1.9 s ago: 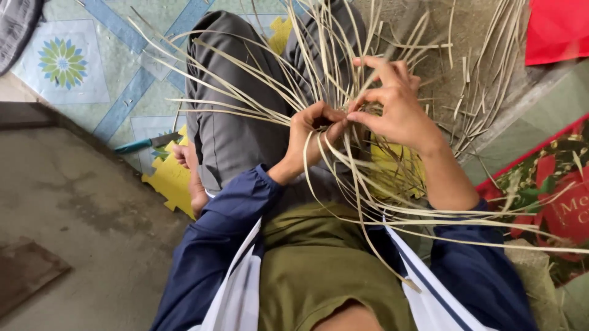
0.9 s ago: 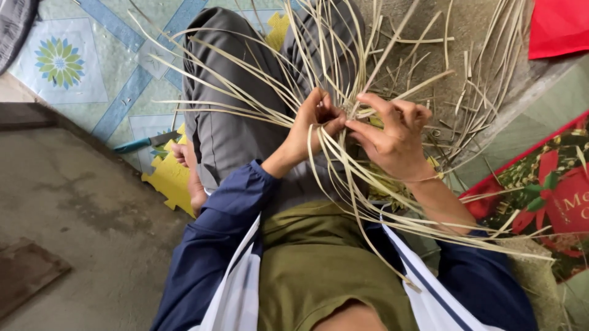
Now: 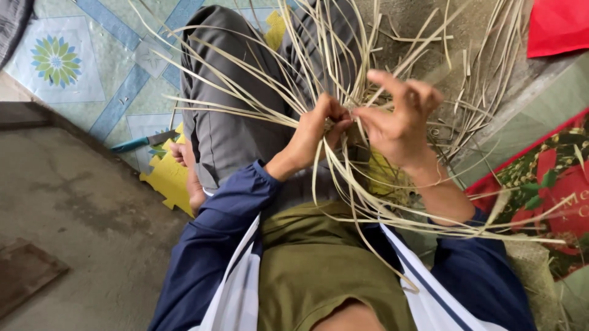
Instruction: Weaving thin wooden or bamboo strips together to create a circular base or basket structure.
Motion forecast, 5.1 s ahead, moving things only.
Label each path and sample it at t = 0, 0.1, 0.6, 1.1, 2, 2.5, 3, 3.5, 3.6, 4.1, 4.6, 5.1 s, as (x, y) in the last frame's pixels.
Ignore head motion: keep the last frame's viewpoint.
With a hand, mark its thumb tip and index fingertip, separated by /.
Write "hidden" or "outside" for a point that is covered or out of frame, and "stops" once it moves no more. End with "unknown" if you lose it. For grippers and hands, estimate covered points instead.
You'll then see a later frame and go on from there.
small woven basket with long loose strips: (352, 115) (352, 113) (351, 120) (352, 118) (344, 115) (343, 115) (345, 113) (341, 108) (341, 107) (344, 110) (346, 110) (350, 116)
left hand: (349, 122)/(339, 114) (344, 126)/(339, 111) (349, 127)/(337, 105) (351, 123)/(352, 115) (345, 120)/(348, 115) (341, 119)/(339, 118) (343, 114)/(337, 110) (337, 114)/(327, 106) (337, 115)/(328, 108) (344, 120)/(332, 109) (343, 107)/(326, 98) (352, 119)/(338, 108)
right hand: (353, 97)/(361, 102) (351, 95)/(354, 99) (358, 57)/(367, 58) (357, 124)/(362, 117) (347, 103)/(355, 105) (344, 108)/(356, 106) (343, 121)/(349, 121) (354, 127)/(350, 112) (352, 128)/(349, 113) (344, 132)/(355, 108) (391, 145)/(387, 142) (356, 128)/(355, 123)

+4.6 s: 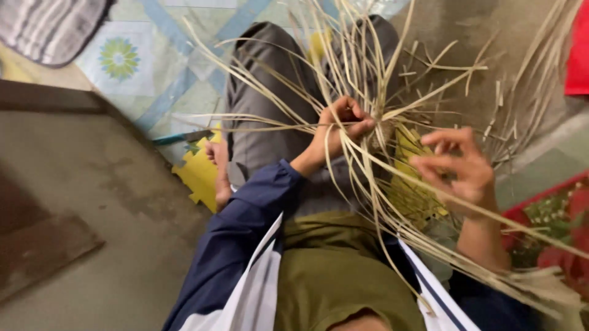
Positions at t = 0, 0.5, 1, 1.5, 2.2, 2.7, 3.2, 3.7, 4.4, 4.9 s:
small woven basket with long loose strips: (377, 127) (381, 133) (384, 132) (376, 132) (362, 124) (370, 128) (370, 126) (372, 128) (375, 134) (374, 135)
knife with teal handle: (182, 137) (182, 137) (182, 137) (182, 137) (182, 137) (179, 117) (175, 94) outside hidden hidden
left hand: (375, 124)/(360, 114) (382, 136)/(370, 124) (386, 140)/(382, 132) (372, 129)/(359, 117) (366, 127)/(353, 110) (202, 94)/(180, 77) (176, 103)/(173, 106) outside unknown
right hand: (418, 165)/(414, 161) (385, 145)/(385, 140) (386, 130)/(388, 132) (376, 139)/(385, 151) (368, 131)/(375, 120) (351, 142)/(349, 128) (351, 138)/(349, 123) (355, 141)/(353, 124) (360, 141)/(360, 125) (355, 149)/(354, 134)

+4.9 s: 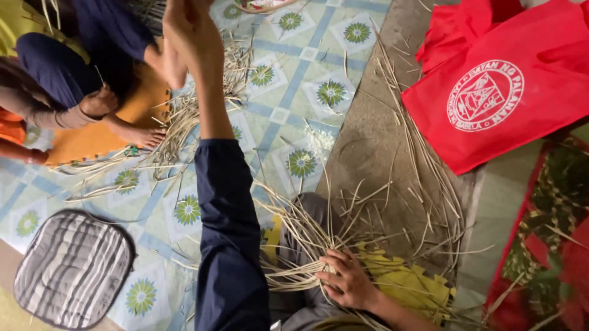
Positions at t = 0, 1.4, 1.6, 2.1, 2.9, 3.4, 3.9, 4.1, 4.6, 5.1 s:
small woven basket with long loose strips: (331, 267) (324, 271) (326, 274) (327, 279) (324, 273) (323, 275) (324, 278) (326, 277) (325, 276) (326, 271)
left hand: outside/(202, 1) (312, 257)/(310, 255) (321, 264)/(322, 266) (323, 271)/(322, 274) (325, 275)/(324, 272) (323, 276)/(318, 272) (325, 280)/(321, 278) (327, 279)/(321, 277) (323, 275)/(320, 270) (324, 269)/(323, 265)
right hand: (325, 285)/(316, 274) (321, 293)/(322, 280) (321, 298)/(325, 286) (337, 284)/(338, 276) (331, 265)/(329, 260) (326, 269)/(326, 264) (322, 273)/(327, 272) (324, 280)/(326, 278) (332, 283)/(323, 276) (331, 272)/(327, 270)

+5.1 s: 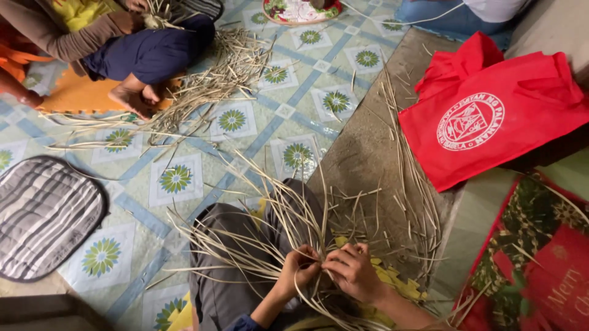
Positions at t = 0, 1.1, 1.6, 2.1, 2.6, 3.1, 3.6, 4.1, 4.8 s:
small woven basket with long loose strips: (321, 267) (326, 260) (321, 252) (307, 245) (303, 255) (310, 254) (297, 256) (304, 255) (313, 253)
left hand: (319, 265)/(318, 260) (329, 267)/(319, 253) (317, 246)/(311, 235) (305, 249)/(293, 237) (302, 251)/(290, 245) (309, 255)/(303, 247) (274, 248)/(272, 240) (289, 260)/(281, 249) (312, 253)/(311, 253)
right hand: (326, 268)/(323, 265) (330, 259)/(329, 255) (376, 173)/(369, 174) (307, 258)/(315, 232) (341, 308)/(352, 298) (344, 262)/(340, 247) (316, 260)/(307, 246) (307, 255)/(316, 236) (319, 255)/(322, 257)

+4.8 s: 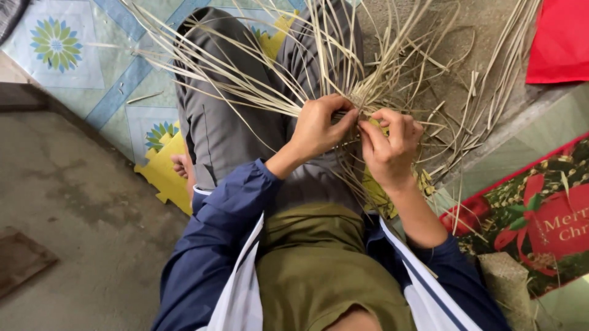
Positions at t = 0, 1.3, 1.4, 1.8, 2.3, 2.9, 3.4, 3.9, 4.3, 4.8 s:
small woven basket with long loose strips: (355, 115) (356, 121) (356, 123) (355, 120) (353, 118) (352, 118) (346, 119) (349, 98) outside (348, 125)
left hand: (357, 116)/(353, 115) (357, 122)/(358, 121) (356, 122)/(357, 121) (353, 119)/(352, 121) (353, 119)/(350, 121) (353, 126)/(351, 121) (350, 115)/(347, 118) (339, 87)/(341, 91) outside (345, 120)/(344, 124)
right hand: (361, 119)/(363, 123) (363, 119)/(364, 108) (362, 118)/(364, 110) (359, 123)/(359, 125) (362, 129)/(358, 122) (357, 115)/(359, 114) (346, 132)/(359, 115) (355, 148)/(355, 122) (401, 163)/(401, 153) (447, 134)/(451, 129)

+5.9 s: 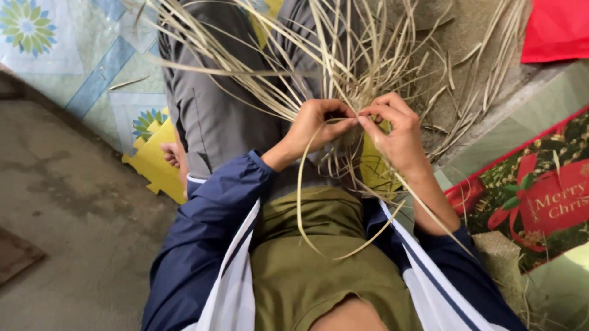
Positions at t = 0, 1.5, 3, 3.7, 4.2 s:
left hand: (355, 125)/(352, 119) (357, 121)/(357, 112) (349, 117)/(345, 101) (353, 122)/(349, 113) (347, 128)/(348, 122)
right hand: (360, 116)/(361, 113) (357, 117)/(355, 114) (352, 124)/(348, 124) (359, 118)/(360, 117) (386, 92)/(388, 87)

